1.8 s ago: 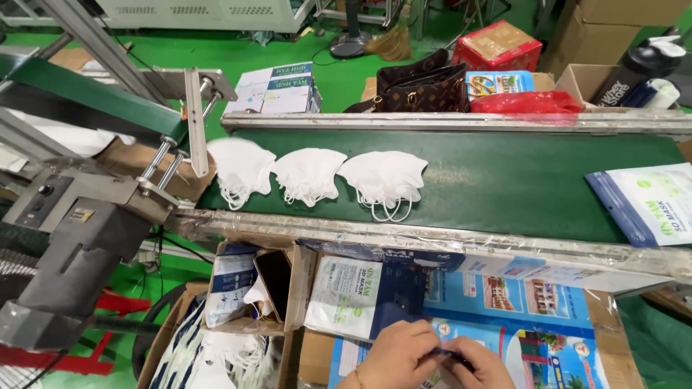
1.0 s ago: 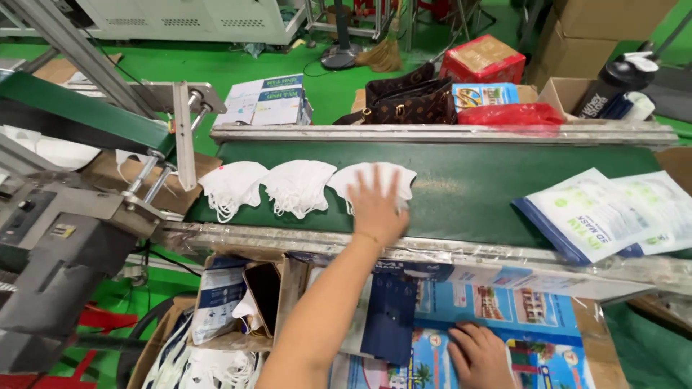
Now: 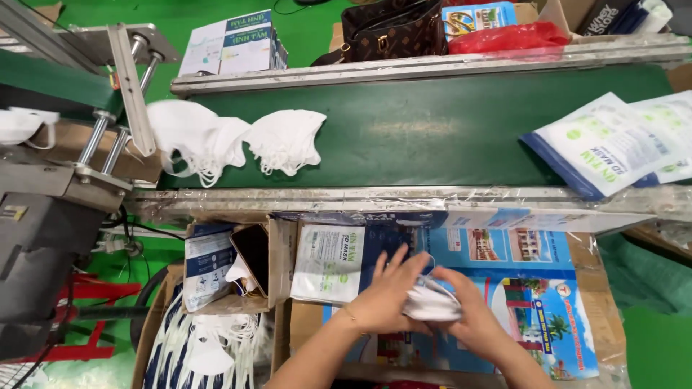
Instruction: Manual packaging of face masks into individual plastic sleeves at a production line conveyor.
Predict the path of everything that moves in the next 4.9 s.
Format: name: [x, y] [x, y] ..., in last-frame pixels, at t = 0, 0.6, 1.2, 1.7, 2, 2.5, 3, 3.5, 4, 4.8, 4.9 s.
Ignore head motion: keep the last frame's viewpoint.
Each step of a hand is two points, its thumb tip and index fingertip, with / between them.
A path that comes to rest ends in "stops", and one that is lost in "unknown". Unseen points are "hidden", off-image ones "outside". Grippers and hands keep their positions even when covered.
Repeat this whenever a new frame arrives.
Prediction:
stack of white masks: [432, 300] [443, 298] [452, 283] [413, 304] [443, 300] hidden hidden hidden hidden hidden hidden
white and navy mask pouch: [348, 265] [348, 265] [346, 270] [374, 268] [376, 281] [411, 326] [410, 335] [409, 332] [638, 135] stops
stack of white masks: [284, 139] [284, 139] [284, 139] [284, 139] [284, 139] [284, 139] [284, 139] [284, 139] [352, 136] [441, 275] [439, 285]
left hand: [425, 324]/[419, 250] [429, 311]/[441, 272] [363, 260]/[360, 257] [407, 291]/[397, 286] [419, 302]/[411, 301] [414, 297]/[415, 297] [419, 309]/[415, 302] [412, 306]/[408, 298] [406, 172]/[392, 135] [411, 291]/[394, 235] [418, 303]/[413, 244]
right hand: [439, 316]/[440, 275] [442, 315]/[435, 298] [466, 303]/[457, 278] [419, 305]/[424, 284] [437, 292]/[435, 289] [423, 334]/[418, 318] [428, 315]/[428, 297] [433, 324]/[439, 320] [469, 278]/[476, 262] [459, 288]/[462, 268] [454, 299]/[460, 271]

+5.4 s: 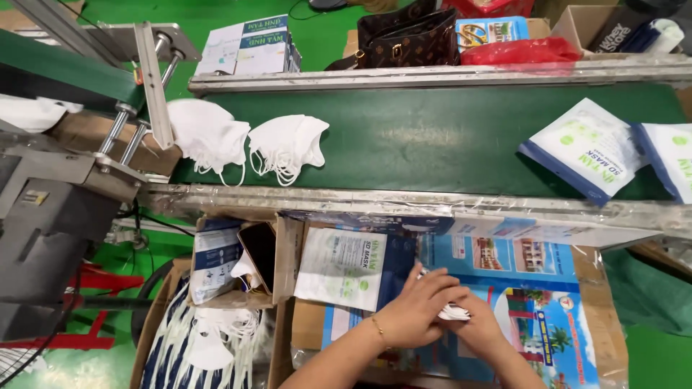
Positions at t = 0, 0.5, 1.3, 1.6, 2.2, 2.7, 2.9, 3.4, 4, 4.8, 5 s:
stack of white masks: [450, 309] [477, 294] [428, 336] [429, 308] [441, 311] hidden hidden hidden hidden hidden hidden
white and navy mask pouch: [353, 269] [349, 274] [357, 271] [384, 276] [409, 325] [406, 330] [405, 333] [412, 355] [408, 354] [609, 152] [609, 152]
stack of white masks: [288, 144] [288, 144] [288, 144] [288, 144] [288, 144] [288, 144] [288, 144] [288, 144] [288, 144] [363, 144] [366, 139]
left hand: [438, 323]/[457, 284] [390, 283]/[386, 268] [400, 280]/[393, 280] [417, 308]/[412, 303] [415, 291]/[413, 281] [407, 291]/[406, 293] [408, 294]/[407, 296] [426, 327]/[419, 320] [420, 324]/[416, 318] [383, 173]/[364, 144] [402, 167]/[385, 129]
right hand: [440, 319]/[442, 298] [493, 297]/[488, 285] [443, 332]/[442, 310] [437, 301]/[442, 291] [438, 327]/[428, 318] [432, 335]/[426, 315] [433, 343]/[428, 331] [433, 332]/[430, 326] [432, 331]/[431, 326] [464, 289]/[472, 275] [455, 296]/[458, 283]

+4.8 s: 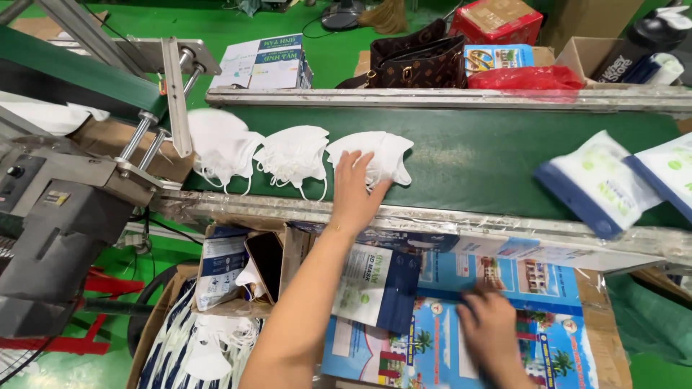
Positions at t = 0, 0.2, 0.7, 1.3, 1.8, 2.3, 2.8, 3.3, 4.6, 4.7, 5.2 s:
stack of white masks: [371, 158] [373, 154] [434, 240] [443, 318] [445, 309] [445, 306] [443, 309] [571, 357] [455, 309] [450, 312] [431, 346]
white and navy mask pouch: [370, 286] [370, 286] [370, 286] [370, 286] [370, 286] [370, 286] [370, 286] [353, 278] [389, 283] [382, 296] [408, 344]
left hand: [388, 186]/[371, 158] [406, 182]/[391, 145] [404, 247]/[412, 224] [425, 326]/[446, 282] [430, 322]/[416, 262] [420, 318]/[411, 313] [427, 329]/[441, 287] [390, 292]/[387, 269] [420, 317]/[411, 316] [426, 319]/[416, 318] [417, 320]/[417, 316]
right hand: [465, 304]/[472, 290] [456, 311]/[458, 298] [473, 297]/[458, 281] [438, 329]/[454, 292] [449, 320]/[448, 306] [450, 320]/[451, 302] [435, 330]/[446, 296] [500, 309]/[491, 307] [445, 306]/[449, 300] [439, 315]/[438, 310] [427, 355]/[420, 342]

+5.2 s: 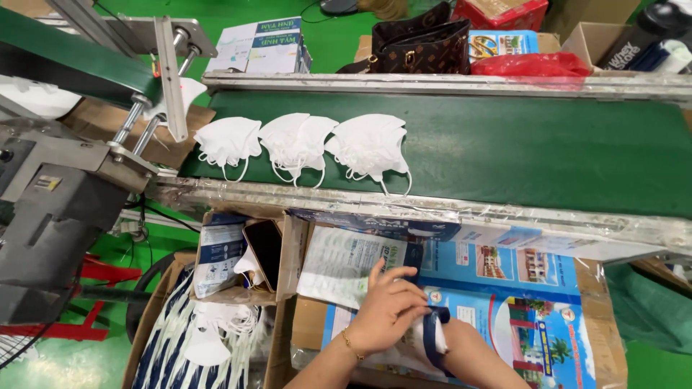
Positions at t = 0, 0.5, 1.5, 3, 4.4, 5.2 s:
white and navy mask pouch: [416, 335] [411, 327] [420, 344] [664, 179] stops
stack of white masks: [368, 145] [368, 145] [368, 145] [478, 252] [510, 286] [472, 295]
white and navy mask pouch: [350, 266] [350, 266] [350, 266] [350, 266] [372, 273] [391, 279]
left hand: [421, 309]/[421, 305] [409, 293]/[409, 293] [427, 323]/[423, 315] [440, 247]/[447, 241] [416, 307]/[418, 290] [416, 317]/[419, 291]
right hand: [429, 343]/[423, 330] [434, 332]/[428, 326] [436, 328]/[436, 323] [504, 302]/[490, 273] [509, 307]/[505, 289] [489, 323]/[476, 292]

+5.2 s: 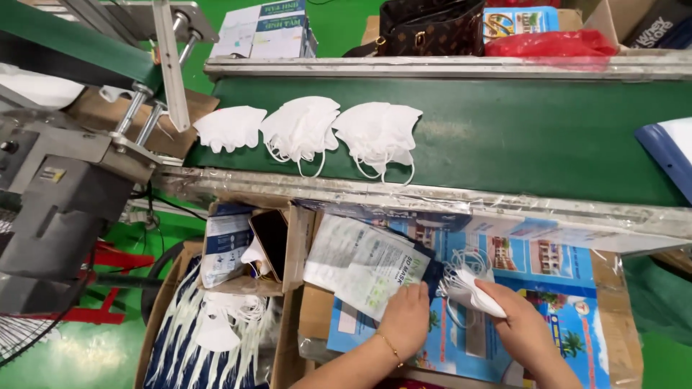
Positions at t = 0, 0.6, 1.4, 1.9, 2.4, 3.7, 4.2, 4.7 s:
stack of white masks: [474, 290] [442, 316] [451, 330] hidden hidden hidden hidden hidden
white and navy mask pouch: [387, 276] [405, 272] [419, 332] [426, 315] [426, 335] hidden hidden hidden
stack of white masks: [377, 133] [377, 133] [377, 133] [377, 133] [377, 133] [413, 133] [463, 138] [469, 254]
left hand: [419, 308]/[421, 282] [442, 309]/[432, 299] [435, 309]/[434, 305] [421, 310]/[414, 299] [420, 338]/[423, 326] [421, 166]/[410, 134] [443, 158]/[449, 140] [436, 266]/[443, 257]
right hand: [493, 314]/[479, 282] [444, 318]/[447, 302] [445, 336]/[439, 316] [437, 324]/[440, 308] [435, 328]/[435, 321] unknown

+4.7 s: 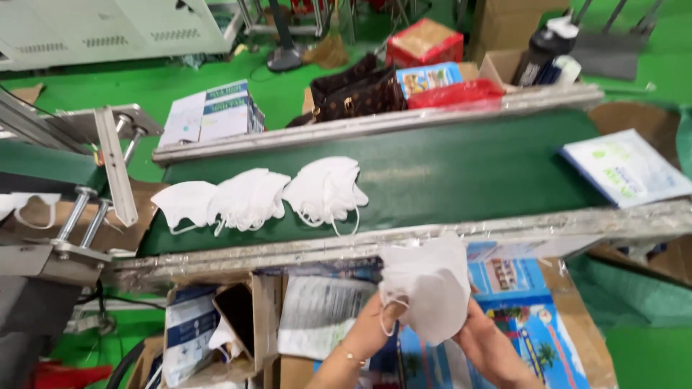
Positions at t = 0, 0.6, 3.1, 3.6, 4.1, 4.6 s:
stack of white masks: [427, 286] [426, 325] hidden [422, 373] hidden hidden
white and navy mask pouch: [327, 317] [327, 317] [364, 319] [404, 382] [399, 369] [408, 373]
left hand: [400, 304]/[407, 294] [405, 339]/[418, 302] [397, 335]/[388, 334] [408, 353]/[406, 350] [397, 348]/[396, 349] [401, 370]/[393, 364]
right hand: [464, 305]/[446, 282] [421, 345]/[429, 307] unknown

